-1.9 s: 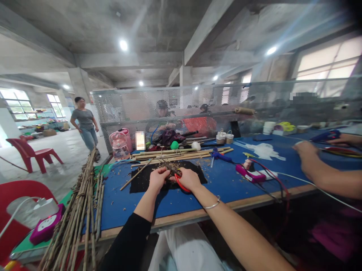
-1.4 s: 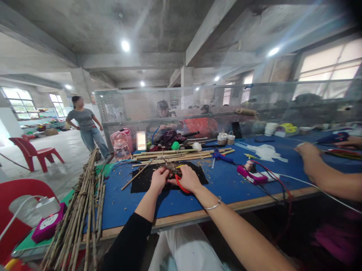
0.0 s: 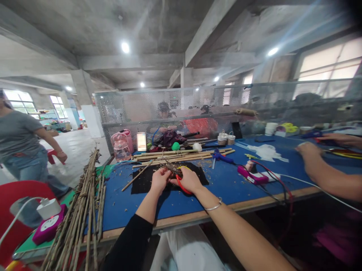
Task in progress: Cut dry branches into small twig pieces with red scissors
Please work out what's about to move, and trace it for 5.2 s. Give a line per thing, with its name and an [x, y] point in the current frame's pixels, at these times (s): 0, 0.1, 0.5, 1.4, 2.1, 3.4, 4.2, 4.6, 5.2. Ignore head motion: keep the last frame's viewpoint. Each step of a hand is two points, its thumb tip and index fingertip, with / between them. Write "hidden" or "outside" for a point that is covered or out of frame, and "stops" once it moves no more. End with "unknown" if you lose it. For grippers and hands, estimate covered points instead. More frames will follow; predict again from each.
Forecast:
short dry twig: [170, 171] [170, 171] [171, 173] [171, 172] [169, 172] [158, 170] [168, 168] [169, 171] [170, 172]
left hand: [173, 171]/[172, 169] [172, 171]/[172, 169] [172, 172]/[173, 171] [172, 172]/[172, 171] [170, 170]/[171, 170] [159, 169]/[161, 169] [170, 167]/[169, 165] [171, 171]/[173, 171] [173, 170]/[173, 173]

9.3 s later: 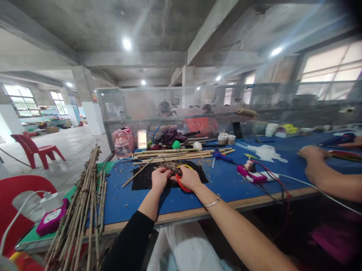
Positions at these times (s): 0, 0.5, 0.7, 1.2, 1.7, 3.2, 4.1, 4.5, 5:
red-handled scissors: [176, 175] [177, 175] [177, 175] [177, 175] [177, 175] [176, 175] [176, 176] [177, 175] [186, 153]
left hand: [171, 170]/[172, 171] [169, 169]/[169, 169] [169, 168]/[169, 167] [170, 169]/[171, 169] [170, 168]/[172, 169] [168, 168]/[169, 167] [170, 170]/[171, 170] [162, 168]/[165, 168] [140, 157]/[140, 156]
right hand: [172, 177]/[180, 172] [173, 177]/[181, 175] [173, 177]/[181, 174] [172, 179]/[179, 172] [172, 179]/[180, 171] [172, 179]/[180, 173] [172, 178]/[180, 175] [172, 178]/[180, 177] [181, 152]/[183, 161]

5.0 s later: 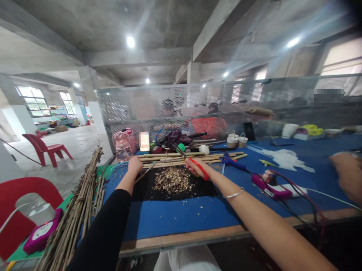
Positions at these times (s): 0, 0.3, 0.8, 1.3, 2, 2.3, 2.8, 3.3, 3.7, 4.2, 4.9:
red-handled scissors: [191, 160] [196, 164] [196, 167] [196, 167] [197, 167] [196, 167] [196, 167] [190, 169] [185, 171] [180, 179] [180, 182]
long dry stick: [143, 175] [141, 176] [140, 174] [155, 171] [156, 166] [156, 166] [156, 166] [148, 168] [143, 186] stops
thin dry twig: hidden hidden hidden hidden hidden hidden hidden hidden [172, 164] [171, 172] [172, 175]
left hand: [140, 161]/[141, 161] [142, 169]/[140, 167] [148, 165]/[140, 162] [163, 159]/[155, 160] [154, 174]/[155, 174] [153, 170]/[153, 172] [156, 171]/[157, 172] [150, 166]/[149, 167] [171, 163]/[174, 163] [174, 171]/[174, 170] [174, 173]/[176, 173]
right hand: [186, 160]/[188, 169] [189, 164]/[193, 167] [191, 169]/[194, 169] [189, 169]/[192, 168] [190, 167]/[194, 168] [190, 167]/[194, 168] [190, 167]/[194, 168] [185, 169]/[190, 170] [180, 170]/[185, 169] [175, 181]/[182, 174] [175, 183]/[184, 177]

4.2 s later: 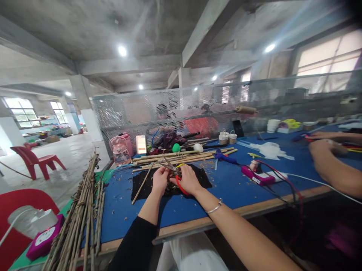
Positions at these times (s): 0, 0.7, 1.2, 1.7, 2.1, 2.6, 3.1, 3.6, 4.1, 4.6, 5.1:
left hand: [171, 168]/[171, 168] [171, 170]/[173, 171] [171, 170]/[171, 170] [170, 170]/[168, 169] [171, 172]/[170, 170] [171, 170]/[171, 169] [172, 170]/[173, 173] [169, 170]/[169, 170] [169, 172]/[168, 171] [169, 171]/[171, 172] [167, 173]/[171, 176]

